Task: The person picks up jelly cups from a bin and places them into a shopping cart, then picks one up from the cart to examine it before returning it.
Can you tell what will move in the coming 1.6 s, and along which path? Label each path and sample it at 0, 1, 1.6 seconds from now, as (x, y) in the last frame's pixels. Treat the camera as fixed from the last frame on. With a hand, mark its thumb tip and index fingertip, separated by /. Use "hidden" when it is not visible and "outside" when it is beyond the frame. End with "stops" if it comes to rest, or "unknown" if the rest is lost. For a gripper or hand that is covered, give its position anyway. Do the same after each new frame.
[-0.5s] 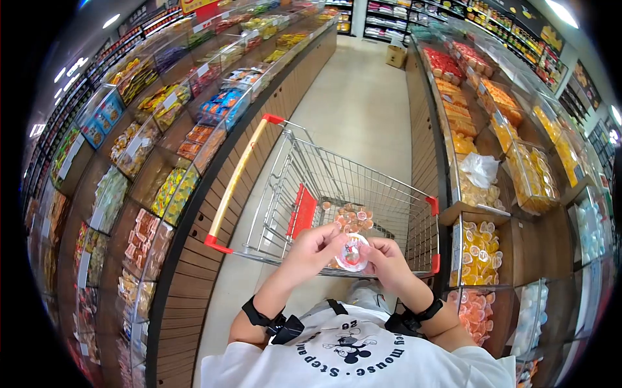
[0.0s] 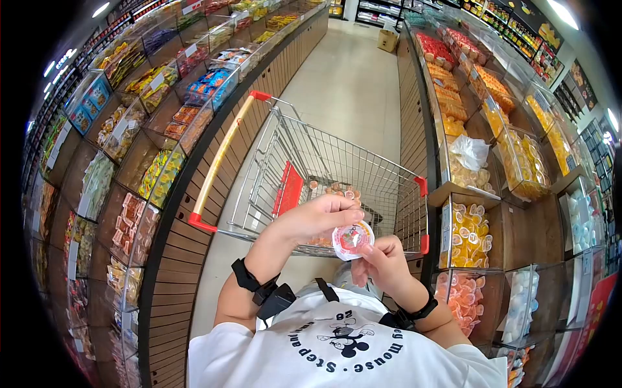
pink jelly cup: (353, 240) (447, 247) (396, 226)
left hand: (363, 213)/(359, 227) (357, 224)/(357, 230) (315, 227)/(313, 224)
right hand: (361, 247)/(358, 271) (448, 252)/(442, 256) (401, 225)/(401, 224)

